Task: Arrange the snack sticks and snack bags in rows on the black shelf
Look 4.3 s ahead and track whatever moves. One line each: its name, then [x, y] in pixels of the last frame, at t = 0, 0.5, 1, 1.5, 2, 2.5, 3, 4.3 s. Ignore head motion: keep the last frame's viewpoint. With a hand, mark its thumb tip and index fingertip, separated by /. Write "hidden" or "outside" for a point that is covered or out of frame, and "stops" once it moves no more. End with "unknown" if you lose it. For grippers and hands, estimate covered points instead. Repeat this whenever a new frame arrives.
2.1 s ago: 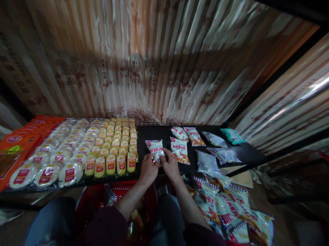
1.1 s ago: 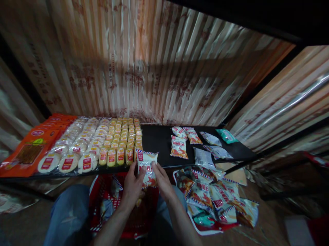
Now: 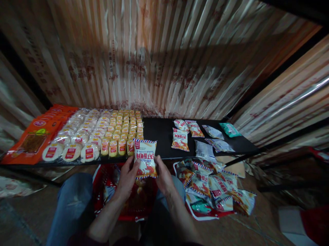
white and red shrimp snack bag: [145, 159] [147, 156] [156, 152] [146, 153] [145, 154] [149, 154] [162, 154] [160, 123]
left hand: [140, 158]/[140, 155] [142, 157]/[141, 152] [151, 164]/[149, 154] [150, 160]/[145, 152] stops
right hand: [157, 155]/[148, 154] [153, 162]/[151, 156] [159, 162]/[162, 154] [149, 173]/[151, 158] [151, 172]/[150, 159] [155, 172]/[157, 158] [161, 165]/[166, 156] [166, 125]/[163, 127]

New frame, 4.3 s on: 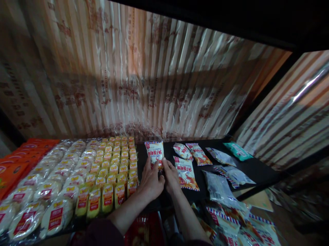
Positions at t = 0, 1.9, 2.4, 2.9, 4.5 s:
white and red shrimp snack bag: [155, 154] [143, 143] stops
left hand: [162, 178]/[159, 161] [150, 154]/[149, 146] unknown

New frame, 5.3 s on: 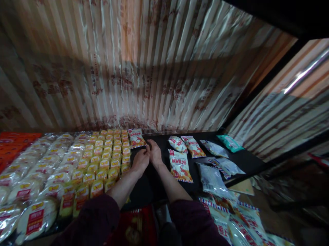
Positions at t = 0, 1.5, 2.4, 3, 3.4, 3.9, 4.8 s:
white and red shrimp snack bag: [180, 166] [138, 245] [116, 235] [114, 237] [121, 234] outside outside
left hand: [148, 153]/[150, 152] outside/[126, 226] outside/[103, 241] outside outside outside outside
right hand: [149, 146]/[147, 141] [152, 228]/[148, 208] outside/[122, 244] outside/[121, 244] outside/[133, 233] outside outside

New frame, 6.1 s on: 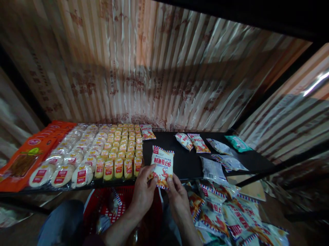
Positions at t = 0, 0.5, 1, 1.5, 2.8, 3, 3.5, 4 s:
white and red shrimp snack bag: [162, 167] [161, 148] [155, 138] [151, 137] stops
left hand: [155, 178]/[156, 166] [158, 161]/[157, 151] [159, 151]/[155, 142] [157, 146]/[155, 141] [157, 146]/[151, 139] [157, 147]/[151, 139] [157, 146]/[152, 139] [155, 145]/[149, 138]
right hand: [169, 177]/[167, 168] [165, 154]/[164, 150] [159, 143]/[160, 139] [156, 142]/[156, 139] [154, 130]/[157, 132] [152, 130]/[155, 132] stops

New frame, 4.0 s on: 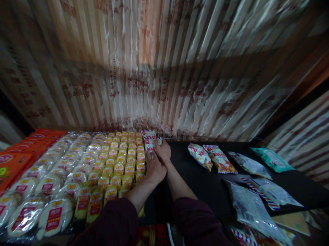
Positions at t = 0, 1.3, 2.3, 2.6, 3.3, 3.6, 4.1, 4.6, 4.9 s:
white and red shrimp snack bag: hidden hidden [104, 242] outside outside outside outside outside outside
left hand: [162, 163]/[153, 152] [164, 242]/[169, 215] unknown
right hand: [156, 139]/[159, 142] [168, 202]/[161, 193] outside outside outside outside outside outside outside

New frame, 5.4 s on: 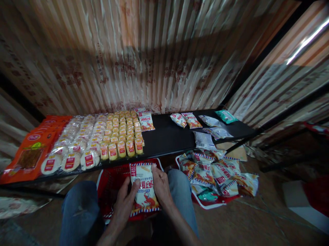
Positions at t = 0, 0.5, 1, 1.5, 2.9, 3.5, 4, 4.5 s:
white and red shrimp snack bag: [144, 188] [136, 172] [147, 162] [152, 158] [163, 152] [162, 153] [156, 150] [164, 145]
left hand: [139, 180]/[137, 176] [131, 164]/[131, 164] [143, 171]/[141, 166] [149, 165]/[147, 162] [157, 162]/[151, 154] [155, 155]/[158, 151] [149, 152]/[157, 152] [158, 149]/[155, 145]
right hand: [152, 165]/[145, 176] [151, 172]/[143, 168] [157, 170]/[152, 164] [163, 165]/[158, 160] [173, 158]/[167, 156] [169, 169]/[167, 156] [163, 170]/[163, 157] [167, 155]/[168, 147]

